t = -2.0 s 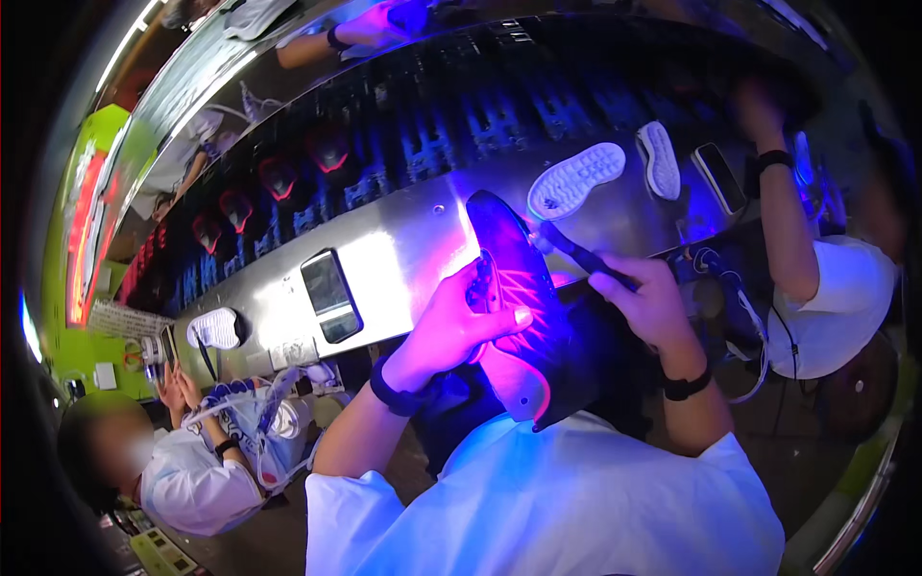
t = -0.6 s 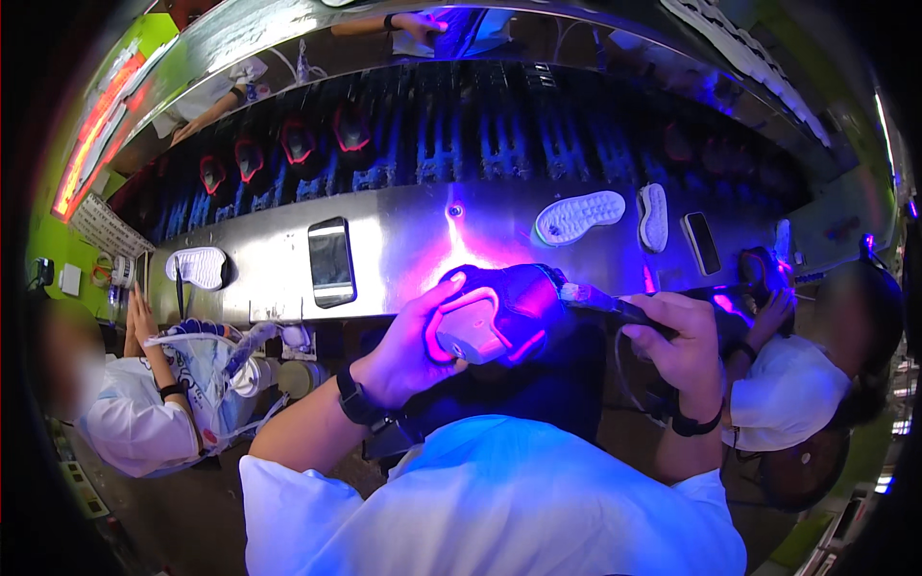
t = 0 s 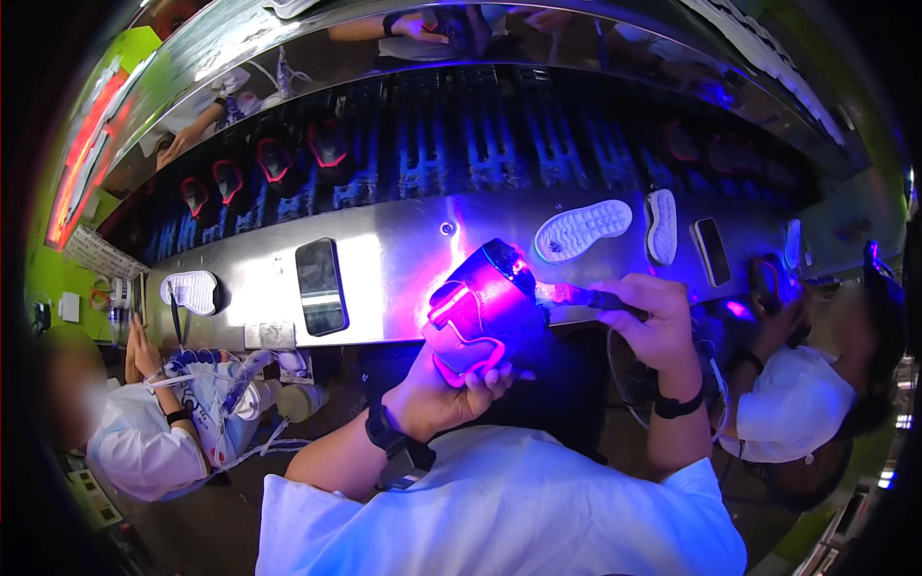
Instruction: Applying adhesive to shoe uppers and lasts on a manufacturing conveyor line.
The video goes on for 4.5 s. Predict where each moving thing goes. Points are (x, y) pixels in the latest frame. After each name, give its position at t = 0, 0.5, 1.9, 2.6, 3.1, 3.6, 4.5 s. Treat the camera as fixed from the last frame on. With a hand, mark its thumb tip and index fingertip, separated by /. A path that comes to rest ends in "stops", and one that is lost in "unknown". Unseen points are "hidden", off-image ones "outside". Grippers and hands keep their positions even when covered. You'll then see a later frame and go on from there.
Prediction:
black shoe upper with red trim on a last: (487, 314) (499, 342) hidden (374, 137) stops
glue brush with feed tube: (591, 298) (576, 277) (605, 256) (611, 244) stops
left hand: (464, 314)/(525, 354) (473, 294)/(506, 285) (392, 85)/(395, 85) (433, 247)/(439, 240) (452, 249)/(458, 247) (443, 251)/(450, 247) (444, 245)/(452, 237)
right hand: (601, 319)/(599, 285) (578, 295)/(578, 272) (592, 286)/(598, 262) (606, 272)/(602, 252) (616, 265)/(622, 248) (627, 336)/(639, 358) (656, 286)/(638, 299)

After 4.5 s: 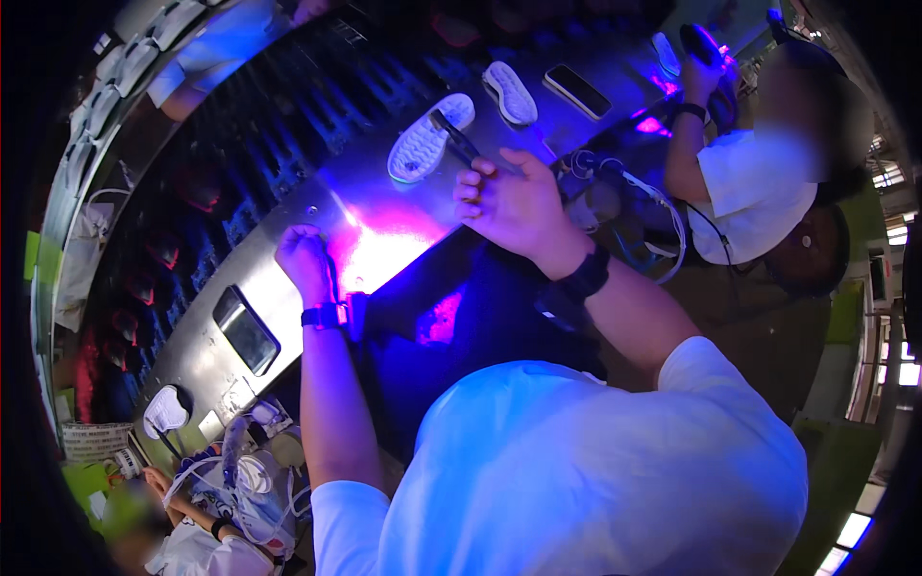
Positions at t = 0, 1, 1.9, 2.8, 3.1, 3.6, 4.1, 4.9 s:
left hand: (314, 238)/(315, 227) (505, 295)/(490, 266) (518, 286)/(506, 264) (326, 267)/(294, 259) (434, 178)/(411, 159) (416, 180)/(401, 165) (431, 185)/(418, 169) (419, 177)/(407, 167)
right hand: (508, 149)/(497, 173) (374, 135)/(401, 152) (408, 120)/(430, 148) (426, 290)/(431, 279) (449, 351)/(424, 322) (452, 350)/(445, 330) (454, 318)/(450, 315) (442, 325)/(435, 320)

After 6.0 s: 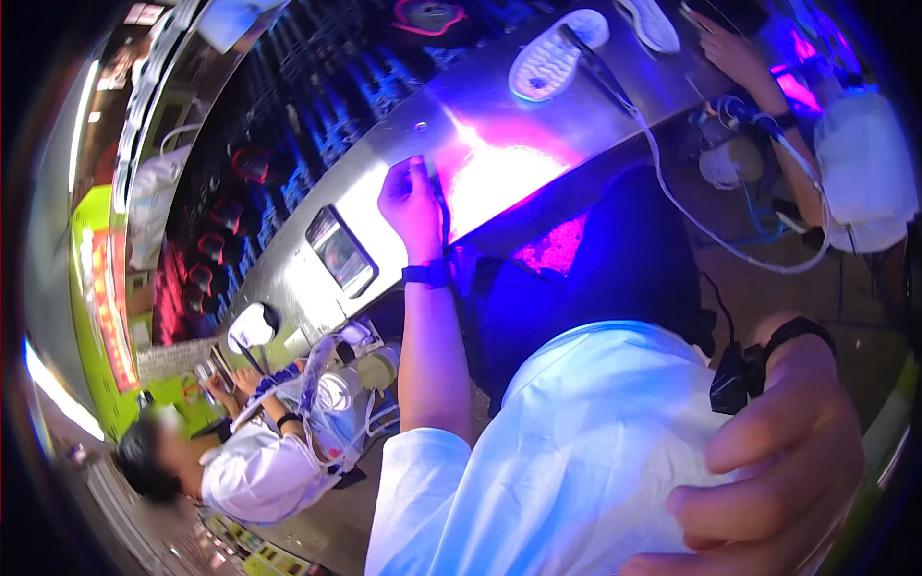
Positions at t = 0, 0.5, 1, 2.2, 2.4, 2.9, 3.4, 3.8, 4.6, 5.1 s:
glue brush with feed tube: (598, 69) (598, 69) (619, 50) (646, 56) (629, 41) (636, 43) (636, 36) (634, 34) (644, 38) (655, 45)
left hand: (416, 159)/(421, 161) (443, 148)/(450, 156) (435, 154)/(441, 156) (502, 150)/(473, 129) (490, 138)/(468, 122) (498, 132)/(472, 115) (239, 353)/(152, 263) (374, 497)/(221, 434) (301, 277)/(170, 191) (169, 266)/(113, 186)
right hand: (653, 561)/outside (651, 62)/(662, 65) (618, 73)/(615, 60) (651, 93)/(643, 75) (635, 71)/(625, 55) (643, 68)/(638, 60) (642, 62)/(639, 57) (637, 55)/(632, 50) (643, 60)/(640, 55) (657, 75)/(652, 67)

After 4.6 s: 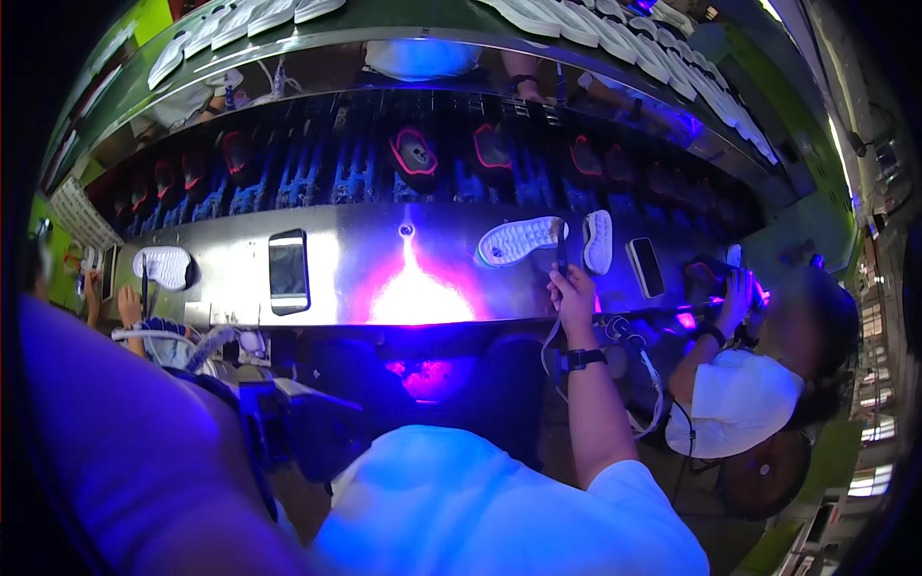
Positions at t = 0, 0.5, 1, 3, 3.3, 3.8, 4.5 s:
black shoe upper with red trim on a last: (491, 147) (491, 147) (491, 147) (452, 180) (482, 291) (442, 284) (442, 333)
glue brush with feed tube: (562, 252) (567, 263) (559, 254) (562, 267) (573, 260) (616, 325) (500, 296)
left hand: (370, 280)/(329, 185) (309, 217)/(288, 127) (437, 247)/(409, 144) (454, 155)/(451, 141) (451, 320)/(490, 289) (486, 318)/(510, 277) (454, 384)/(454, 348)
right hand: (553, 267)/(553, 263) (557, 282)/(557, 275) (550, 274)/(550, 268) (557, 284)/(557, 282) (565, 284)/(565, 275) (609, 344)/(615, 326) (506, 310)/(509, 299)

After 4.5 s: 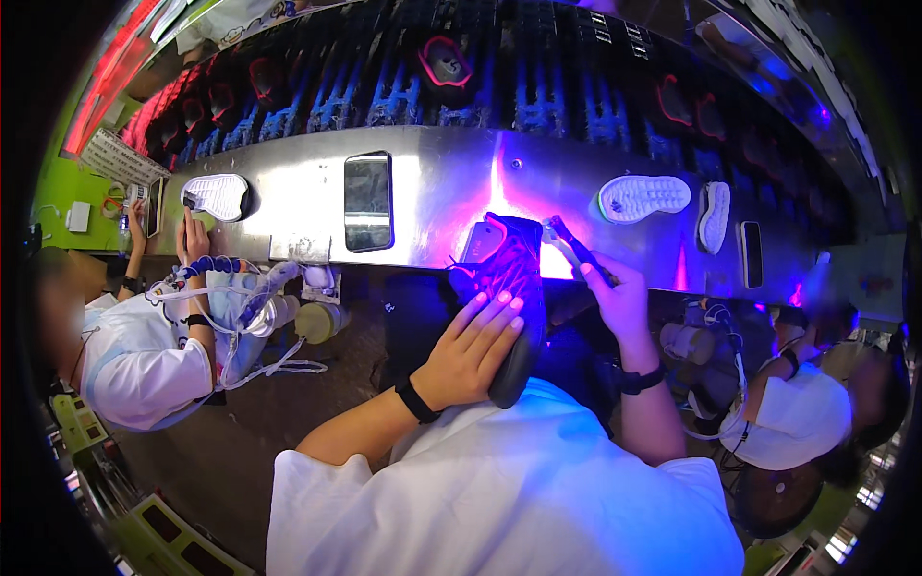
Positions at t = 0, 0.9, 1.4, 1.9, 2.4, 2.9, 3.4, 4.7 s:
black shoe upper with red trim on a last: (504, 295) (512, 297) (538, 295) (566, 292) (610, 265) (607, 207) (590, 229) (627, 285)
glue brush with feed tube: (579, 252) (584, 337) (609, 337) (624, 353) (679, 336) (693, 258) (671, 240) (664, 298)
left hand: (509, 358)/(517, 318) (506, 355)/(527, 319) (549, 358)/(566, 305) (584, 330)/(599, 271) (636, 296)/(632, 224) (638, 252)/(613, 160) (576, 287)/(581, 176) (640, 278)/(627, 246)
right hand: (584, 271)/(589, 257) (583, 350)/(577, 335) (610, 354)/(604, 343) (628, 372)/(611, 361) (671, 358)/(682, 340) (681, 284)/(692, 262) (670, 268)/(672, 249) (669, 324)/(664, 307)

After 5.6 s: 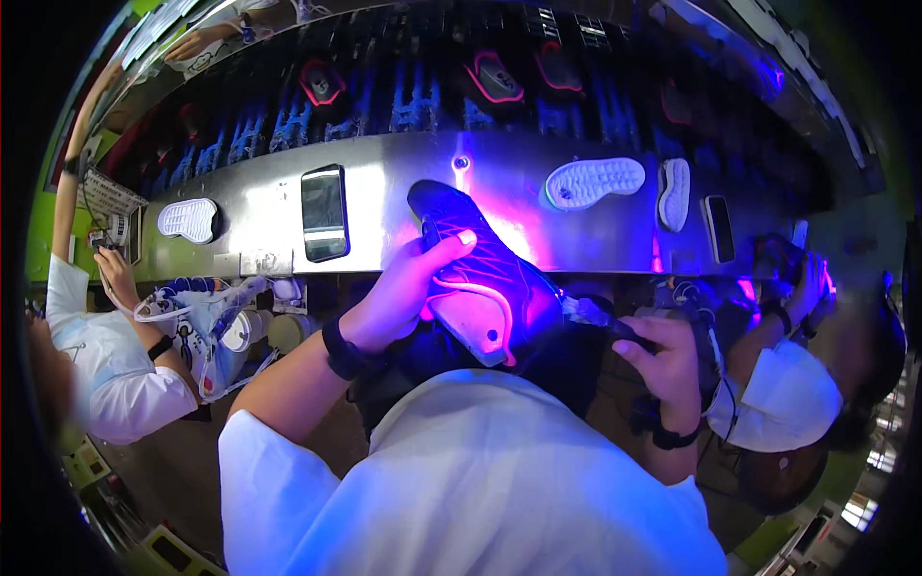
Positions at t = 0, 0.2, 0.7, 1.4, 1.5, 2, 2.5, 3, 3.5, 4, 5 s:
black shoe upper with red trim on a last: (483, 281) (507, 276) (517, 273) (494, 284) (488, 259) (403, 117) (376, 73) stops
black shoe upper with red trim on a last: (558, 69) (558, 69) (558, 69) (558, 69) (558, 69) (558, 69) (558, 69) (558, 69) (576, 73) (647, 187) (506, 287)
glue brush with feed tube: (608, 323) (632, 296) (636, 255) (591, 234) (577, 210) (646, 245) (640, 254) (623, 241) (632, 268) (628, 242) (563, 280)
left hand: (466, 240)/(478, 244) (474, 224)/(498, 240) (462, 252)/(513, 269) (475, 233)/(512, 231) (481, 234)/(507, 215) (413, 79)/(383, 83) (472, 55)/(454, 39) (452, 49)/(443, 43) (535, 54)/(526, 48) (539, 179)/(515, 129) (506, 339)/(516, 311)
right hand: (613, 349)/(618, 322) (642, 325)/(647, 294) (649, 284)/(650, 245) (588, 263)/(595, 239) (575, 241)/(583, 219) (641, 279)/(647, 253) (633, 285)/(643, 265) (618, 270)/(624, 247) (625, 293)/(633, 278) (625, 261)/(626, 245) (564, 298)/(561, 281)

